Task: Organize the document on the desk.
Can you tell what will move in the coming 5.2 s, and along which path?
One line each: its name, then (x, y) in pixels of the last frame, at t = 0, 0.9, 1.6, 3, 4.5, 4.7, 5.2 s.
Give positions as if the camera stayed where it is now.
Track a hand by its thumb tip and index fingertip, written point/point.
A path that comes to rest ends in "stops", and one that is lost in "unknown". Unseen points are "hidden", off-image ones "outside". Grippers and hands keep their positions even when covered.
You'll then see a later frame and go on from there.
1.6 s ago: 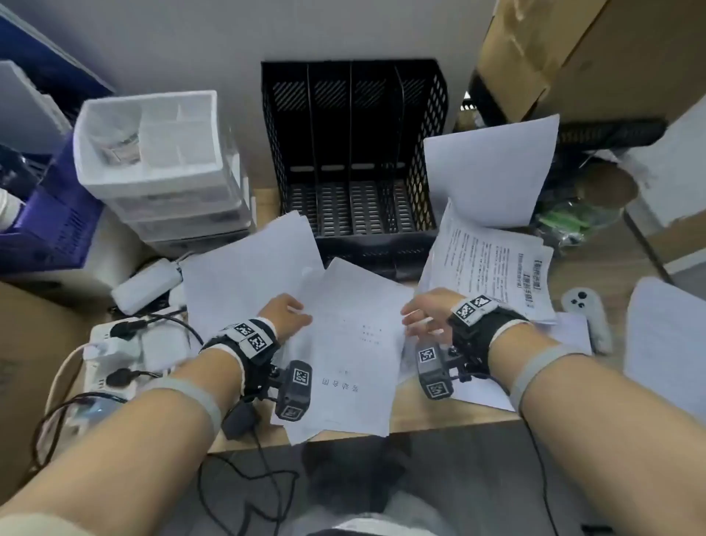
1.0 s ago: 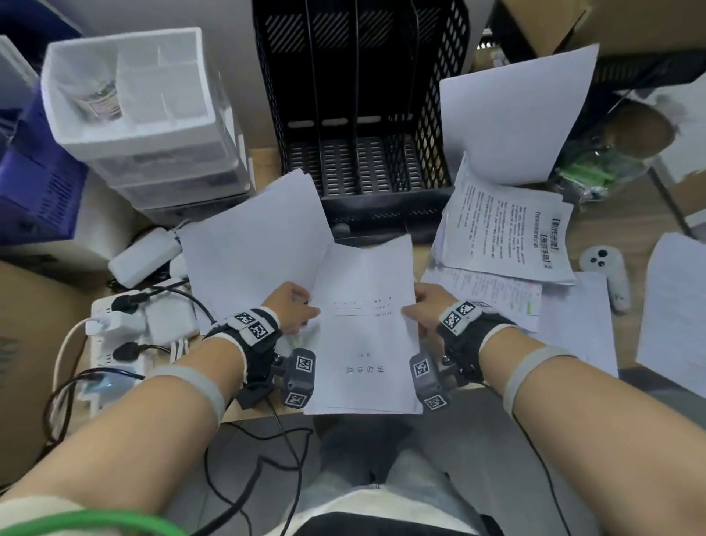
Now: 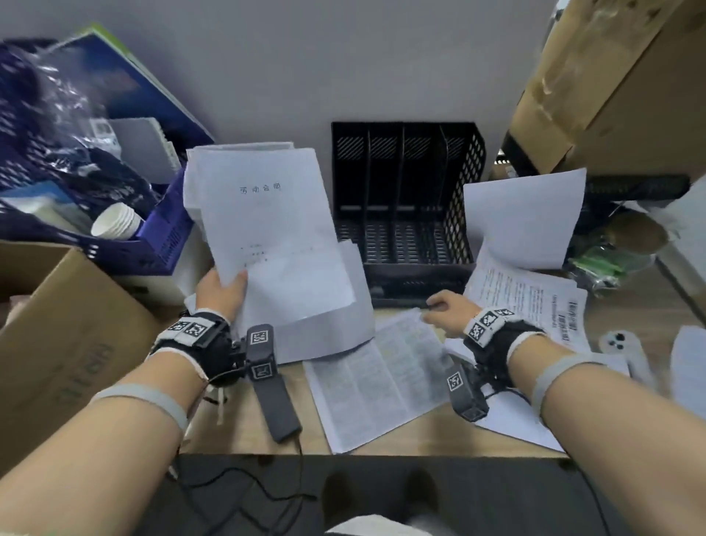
white cover sheet with short title: (271, 234) (223, 273) (267, 234) hidden hidden hidden hidden
white document stack with heading and a few text lines: (320, 326) (319, 222) (314, 273) (326, 293) (541, 295) (674, 343) (640, 343)
left hand: (245, 270)/(239, 269) (195, 304)/(192, 300) (276, 295)/(282, 280) (306, 326)/(315, 308) (460, 308)/(460, 303) (462, 359)/(442, 342) (461, 345)/(468, 337)
right hand: (419, 315)/(428, 304) (367, 236)/(365, 232) (399, 307)/(362, 309) (345, 358)/(346, 325) (568, 349)/(566, 353) (660, 395)/(662, 407) (638, 393)/(648, 410)

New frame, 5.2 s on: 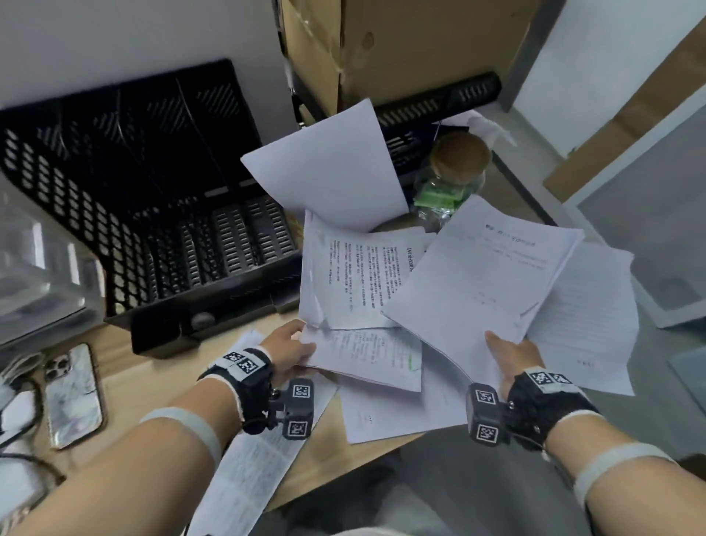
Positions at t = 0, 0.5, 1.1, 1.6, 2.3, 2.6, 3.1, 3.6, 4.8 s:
white document stack with heading and a few text lines: (483, 282) (473, 296) (414, 352) (408, 355) (420, 356) (471, 336) (468, 329) (480, 324) (274, 304)
single sheet with faint paragraphs: (585, 318) (585, 318) (585, 318) (585, 318) (585, 318) (585, 318) (585, 318) (603, 315) hidden
notes sheet with pink and green highlights: (364, 354) (296, 353) (228, 378) (163, 393) (204, 432) stops
handwritten notes sheet: hidden hidden (269, 425) (270, 312) stops
left hand: (312, 350)/(318, 336) (238, 338)/(244, 344) (168, 342)/(164, 370) (63, 382)/(54, 393) (369, 352)/(355, 330) (429, 324)/(430, 317) (433, 319)/(438, 314) (443, 311)/(449, 306) (194, 279)/(192, 266)
right hand: (490, 336)/(504, 344) (464, 353)/(478, 370) (404, 412)/(423, 423) (399, 412)/(418, 426) (450, 405)/(454, 399) (509, 380)/(506, 368) (601, 367)/(590, 387) (651, 365)/(647, 360) (398, 353)/(392, 296)

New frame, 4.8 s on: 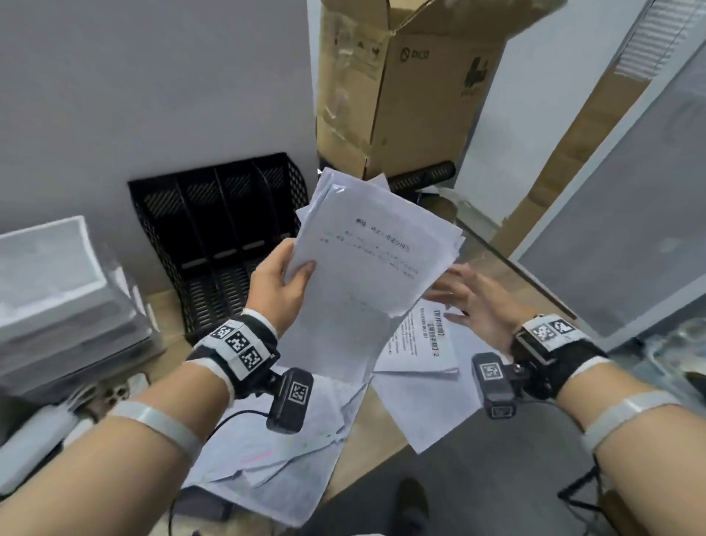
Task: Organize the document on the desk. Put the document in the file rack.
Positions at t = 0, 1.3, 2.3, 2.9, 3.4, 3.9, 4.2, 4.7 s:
white document stack with heading and a few text lines: (364, 276) (269, 296) (260, 323) (192, 255) (184, 220) (170, 225) (178, 224) (172, 251)
left hand: (314, 264)/(313, 256) (222, 311)/(219, 296) (221, 306)/(226, 328) (197, 295)/(161, 250) (196, 328)/(157, 276) (192, 289)/(179, 270) (189, 291)/(173, 267) (179, 282)/(192, 309)
right hand: (456, 268)/(431, 269) (311, 340)/(318, 340) (280, 307)/(314, 252) (184, 257)/(162, 238) (188, 223)/(173, 208) (171, 242)/(168, 232) (183, 243)/(182, 241) (213, 257)/(198, 251)

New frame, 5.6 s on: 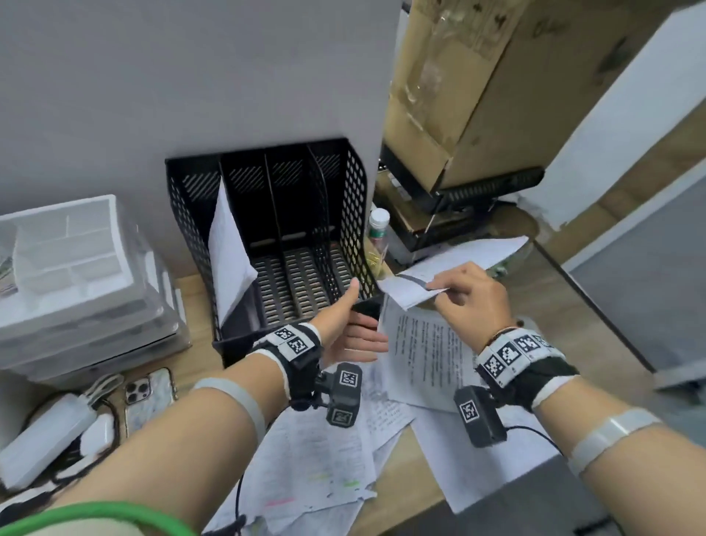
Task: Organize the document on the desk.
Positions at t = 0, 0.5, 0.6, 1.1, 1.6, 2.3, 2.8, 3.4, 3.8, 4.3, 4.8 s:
table form sheet with dark header bar: (452, 270) (452, 391) (445, 408) (456, 388) (480, 357) (499, 430) (521, 443) (510, 434) (509, 424) (522, 408) (535, 419)
stapled printed booklet with bold title: (426, 356) (426, 356) (426, 356) (426, 356) (426, 356) (426, 356) (445, 357) (438, 319) (424, 304) (416, 303) (448, 346)
left hand: (360, 278)/(380, 328) (413, 374)/(406, 330) (404, 386)/(421, 344) (381, 348)/(420, 362) (412, 344)/(379, 327) (398, 376)/(393, 371) (379, 376)/(387, 368) (361, 330)/(373, 321) (338, 332)/(345, 311) (328, 330)/(334, 309) (363, 392)/(345, 394)
right hand: (442, 294)/(430, 288) (499, 449)/(470, 446) (507, 462)/(479, 465) (485, 396)/(484, 362) (531, 369)/(526, 359) (563, 448)/(560, 445) (587, 469)/(584, 469) (575, 459)/(572, 453) (572, 448)/(568, 448) (581, 448)/(582, 453) (592, 477)/(596, 482)

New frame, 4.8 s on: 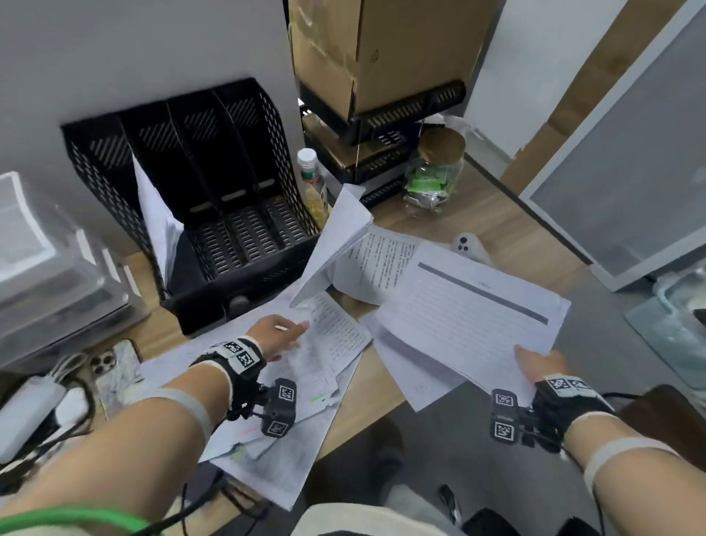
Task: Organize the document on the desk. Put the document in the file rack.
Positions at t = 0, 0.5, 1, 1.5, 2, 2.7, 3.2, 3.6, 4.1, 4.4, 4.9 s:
table form sheet with dark header bar: (472, 316) (488, 328) (483, 361) (444, 335) (450, 315) (465, 218) (358, 234) (278, 328) (279, 320) (267, 243) (255, 191)
notes sheet with pink and green highlights: (248, 381) (231, 372) (252, 394) stops
left hand: (310, 322)/(298, 329) (286, 411)/(285, 351) (373, 370)/(370, 377) (392, 352)/(374, 341) (396, 340)/(373, 334) (419, 246)/(404, 225) (280, 244)/(283, 233) (217, 356)/(212, 341) (211, 334)/(214, 345) (197, 264)/(209, 272) (143, 213)/(187, 218)
right hand: (520, 352)/(527, 357) (518, 377)/(528, 392) (545, 361)/(550, 367) (487, 306)/(487, 294) (490, 280)/(488, 279) (571, 204)/(572, 192) (417, 242)/(421, 222) (325, 318)/(327, 302) (343, 298)/(357, 266) (278, 358)/(269, 247) (305, 194)/(248, 131)

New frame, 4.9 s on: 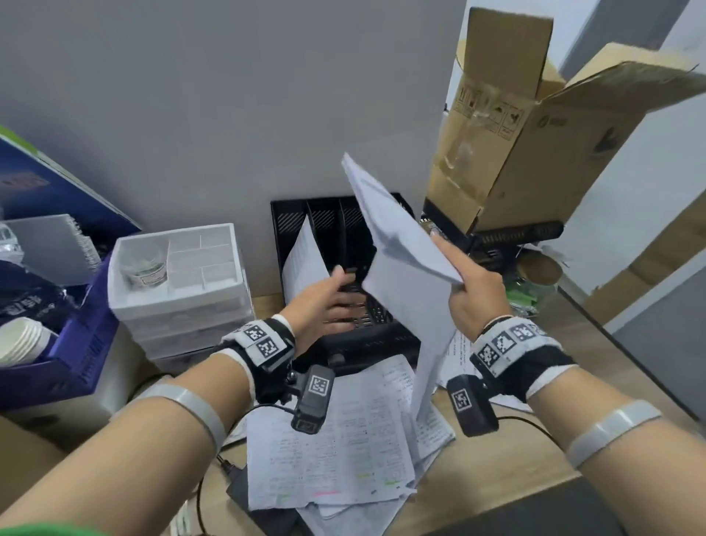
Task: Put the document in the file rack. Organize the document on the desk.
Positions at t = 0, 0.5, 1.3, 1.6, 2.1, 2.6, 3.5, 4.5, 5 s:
table form sheet with dark header bar: (408, 271) (362, 254) (331, 251) (332, 263) stops
stapled printed booklet with bold title: (458, 359) (458, 359) (458, 359) (458, 359) (458, 359) (458, 359) (458, 359) (468, 334) (458, 377)
notes sheet with pink and green highlights: (329, 442) (329, 442) (329, 442) (329, 442) (337, 439) (362, 417) (332, 385) (340, 383) (379, 374)
handwritten notes sheet: (419, 409) (419, 409) (419, 409) (419, 409) (419, 409) (408, 420) (390, 438) (426, 450) (431, 380)
left hand: (344, 269)/(358, 279) (330, 310)/(305, 265) (332, 309)/(322, 287) (326, 316)/(322, 329) (300, 427)/(293, 412) (349, 406)/(330, 335) (282, 369)/(278, 379) (316, 351)/(324, 349) (356, 331)/(360, 330)
right hand: (460, 282)/(436, 233) (387, 275)/(382, 257) (337, 274)/(331, 261) (336, 302)/(336, 298) (394, 446)/(408, 437) (411, 397)/(416, 405) (444, 443)/(444, 423) (425, 345)/(413, 345) (391, 301)/(382, 307)

